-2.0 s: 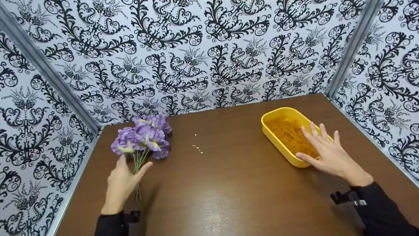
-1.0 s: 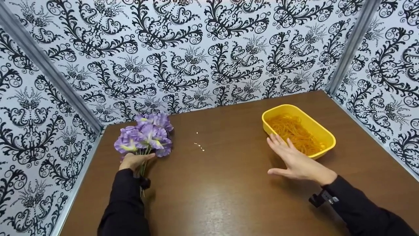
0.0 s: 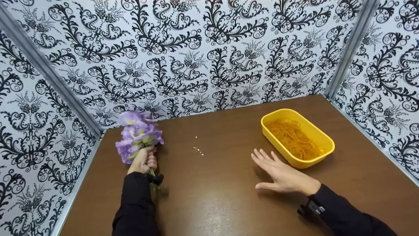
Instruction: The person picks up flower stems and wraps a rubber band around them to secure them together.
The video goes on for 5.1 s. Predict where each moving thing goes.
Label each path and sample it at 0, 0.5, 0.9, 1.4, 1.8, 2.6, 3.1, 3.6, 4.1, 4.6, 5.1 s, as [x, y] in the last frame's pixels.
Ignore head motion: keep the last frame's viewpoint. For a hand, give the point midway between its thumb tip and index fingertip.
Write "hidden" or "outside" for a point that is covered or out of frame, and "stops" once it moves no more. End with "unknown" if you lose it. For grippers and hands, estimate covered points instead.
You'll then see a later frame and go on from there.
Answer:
bunch of purple flowers: [139, 141] [140, 142] [157, 142] [172, 151] [178, 154] [177, 158] [175, 158] [176, 156] [172, 156] [167, 155] [166, 155]
left hand: [151, 152] [157, 153] [178, 152] [199, 156] [207, 160] [204, 160] [200, 159] [199, 157] [194, 156] [188, 155] [187, 155]
right hand: [255, 172] [249, 171] [238, 176] [227, 185] [235, 181] [235, 179] [235, 179] [234, 181] [237, 182] [271, 145] [290, 143]

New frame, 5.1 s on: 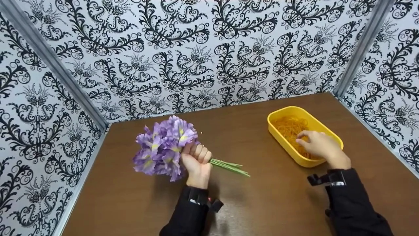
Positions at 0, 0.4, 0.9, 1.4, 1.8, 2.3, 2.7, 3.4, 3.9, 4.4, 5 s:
yellow rubber band: hidden hidden hidden hidden hidden [295, 134] [282, 140] [270, 181] [264, 182] [259, 179] [248, 172]
right hand: [297, 141] [298, 142] [299, 147] [301, 139] [304, 134] [295, 131] [282, 141] [272, 181] [265, 185] [263, 178] [251, 171]

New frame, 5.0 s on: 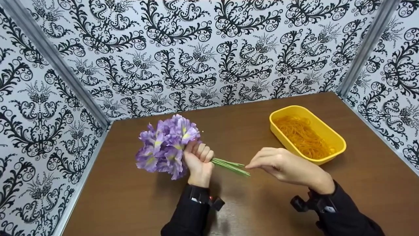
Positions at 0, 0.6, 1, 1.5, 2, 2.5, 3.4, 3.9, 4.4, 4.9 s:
bunch of purple flowers: [174, 149] [174, 149] [173, 148] [178, 149] [182, 149] [185, 148] [183, 149] [188, 149] stops
yellow rubber band: [250, 172] [248, 176] [249, 176] [241, 175] [240, 171] [240, 173] [250, 178] [247, 176] [244, 174] [241, 171]
left hand: [196, 149] [195, 149] [195, 148] [200, 150] [204, 151] [207, 152] [205, 151] [210, 152] stops
right hand: [253, 170] [252, 177] [253, 178] [242, 174] [239, 170] [239, 174] [254, 182] [235, 183] [238, 184] [244, 168]

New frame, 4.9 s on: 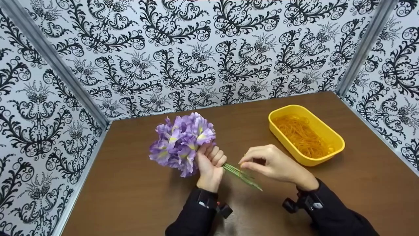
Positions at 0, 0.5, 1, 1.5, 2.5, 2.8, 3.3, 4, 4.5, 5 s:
bunch of purple flowers: [188, 147] [191, 144] [175, 147] [169, 148] [190, 145] [184, 146] [173, 147] [182, 144] [188, 146] [176, 147]
yellow rubber band: [240, 170] [242, 167] [229, 170] [227, 176] [246, 164] [239, 173] [228, 174] [242, 172] [245, 172] [232, 171]
left hand: [210, 151] [211, 150] [195, 148] [191, 151] [211, 157] [204, 152] [195, 152] [206, 156] [209, 159] [197, 154]
right hand: [243, 168] [245, 157] [231, 184] [233, 193] [247, 150] [231, 171] [231, 200] [249, 170] [243, 160] [226, 184]

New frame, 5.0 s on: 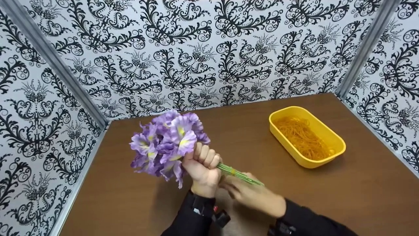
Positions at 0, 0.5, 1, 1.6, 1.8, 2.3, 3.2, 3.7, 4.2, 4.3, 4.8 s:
bunch of purple flowers: [176, 148] [168, 148] [172, 145] [172, 144] [171, 144] [170, 144] [175, 143] [179, 143] [185, 143] stops
yellow rubber band: [232, 172] [226, 173] [236, 170] [239, 171] [239, 172] [239, 173] [239, 176] [238, 177] stops
left hand: [197, 156] [194, 155] [199, 157] [197, 156] [196, 155] [195, 155] [200, 155] [200, 155] [204, 155] stops
right hand: [226, 186] [226, 198] [242, 172] [253, 172] [257, 175] [261, 181] [262, 183] [254, 178] [241, 176] [241, 175] [242, 171]

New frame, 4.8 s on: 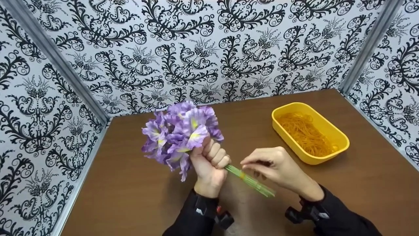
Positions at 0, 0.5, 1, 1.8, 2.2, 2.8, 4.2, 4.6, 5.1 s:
bunch of purple flowers: [187, 140] [186, 142] [188, 144] [195, 138] [196, 137] [197, 137] [234, 120] [238, 124] [238, 131]
left hand: [208, 151] [207, 148] [210, 149] [218, 149] [221, 150] [221, 148] [244, 145] [246, 152] [244, 157]
right hand: [246, 167] [244, 168] [242, 175] [243, 181] [245, 184] [244, 182] [248, 173] [247, 176] [246, 178]

